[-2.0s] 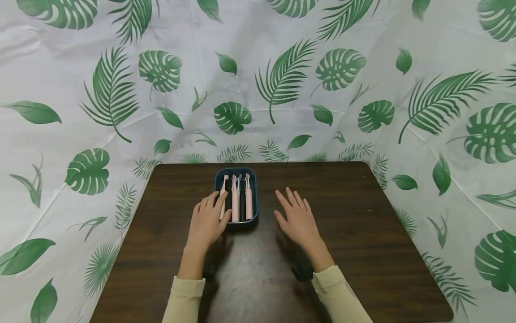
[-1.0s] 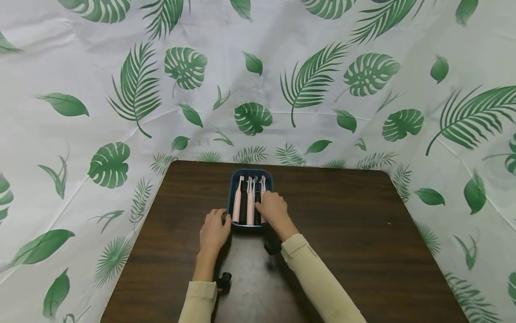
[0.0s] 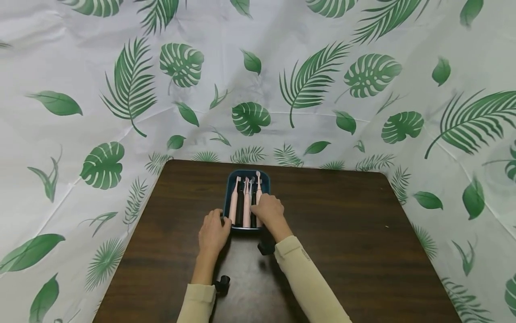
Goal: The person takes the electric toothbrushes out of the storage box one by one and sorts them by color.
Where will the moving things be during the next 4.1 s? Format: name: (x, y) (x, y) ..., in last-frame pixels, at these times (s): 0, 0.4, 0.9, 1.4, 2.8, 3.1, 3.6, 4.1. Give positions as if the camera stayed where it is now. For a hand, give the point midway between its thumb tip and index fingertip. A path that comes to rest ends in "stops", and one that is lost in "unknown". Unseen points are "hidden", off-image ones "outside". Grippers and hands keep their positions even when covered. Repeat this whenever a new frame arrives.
pink electric toothbrush: (259, 195) (261, 185) (280, 169) (282, 170) (282, 176) stops
right hand: (259, 210) (264, 196) (280, 177) (283, 176) (285, 188) (284, 195) (263, 198) (252, 204)

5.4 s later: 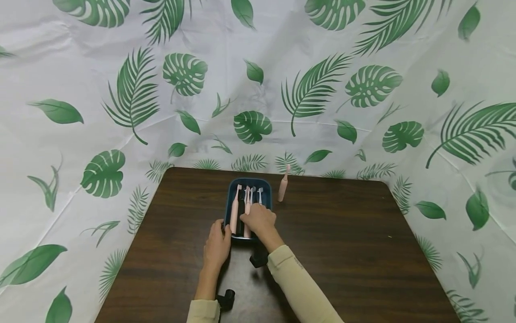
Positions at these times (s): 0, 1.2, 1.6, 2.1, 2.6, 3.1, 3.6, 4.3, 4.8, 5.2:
pink electric toothbrush: (248, 213) (248, 211) (248, 210) (246, 208) (243, 206) (242, 200) (245, 195) (260, 186) (273, 183) (281, 186)
right hand: (249, 219) (249, 222) (247, 225) (247, 226) (245, 225) (246, 218) (249, 210) (262, 198) (274, 193) (281, 195)

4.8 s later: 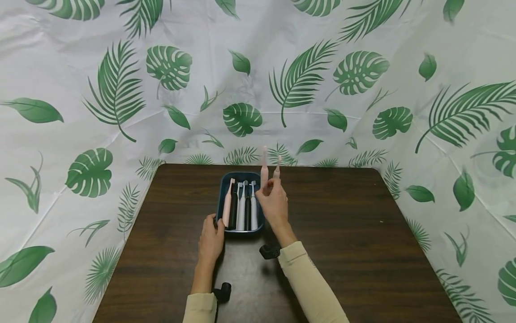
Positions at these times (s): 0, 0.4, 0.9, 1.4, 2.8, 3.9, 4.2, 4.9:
pink electric toothbrush: (264, 176) (273, 178) (276, 181) (278, 184) stops
right hand: (266, 185) (273, 188) (278, 190) (278, 193) (282, 190) (262, 197) (248, 201) (230, 205)

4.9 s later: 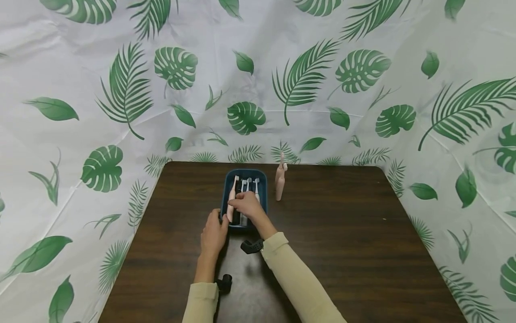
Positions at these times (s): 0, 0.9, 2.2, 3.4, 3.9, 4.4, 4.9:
pink electric toothbrush: (231, 200) (232, 198) (230, 196) (233, 192) (245, 184) (257, 182) (272, 184)
right hand: (234, 201) (233, 206) (232, 203) (236, 194) (248, 189) (260, 186) (274, 187)

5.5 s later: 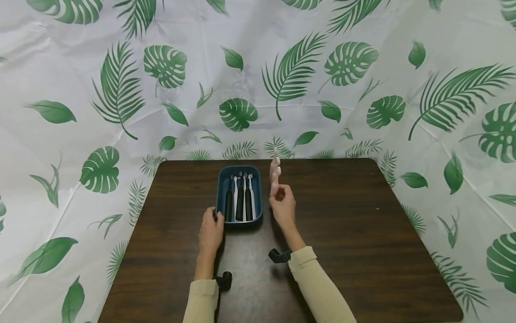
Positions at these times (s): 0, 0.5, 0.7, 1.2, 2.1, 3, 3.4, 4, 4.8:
right hand: (276, 192) (278, 195) (278, 194) (276, 196) (270, 208) (253, 199) (249, 197) (247, 201) (246, 202)

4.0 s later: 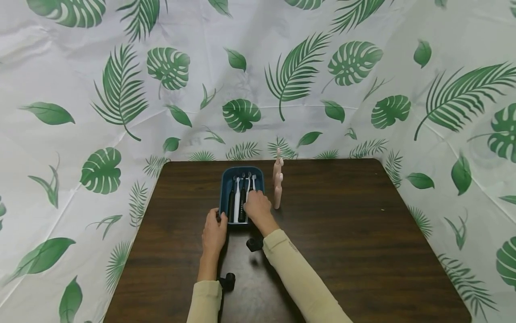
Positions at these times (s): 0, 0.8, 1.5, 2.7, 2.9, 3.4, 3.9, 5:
black electric toothbrush: (249, 198) (250, 198) (251, 199) (258, 187) (261, 190) (281, 195) (299, 190) (299, 173)
right hand: (250, 202) (249, 203) (248, 201) (260, 193) (264, 196) (283, 199) (300, 193) (302, 176)

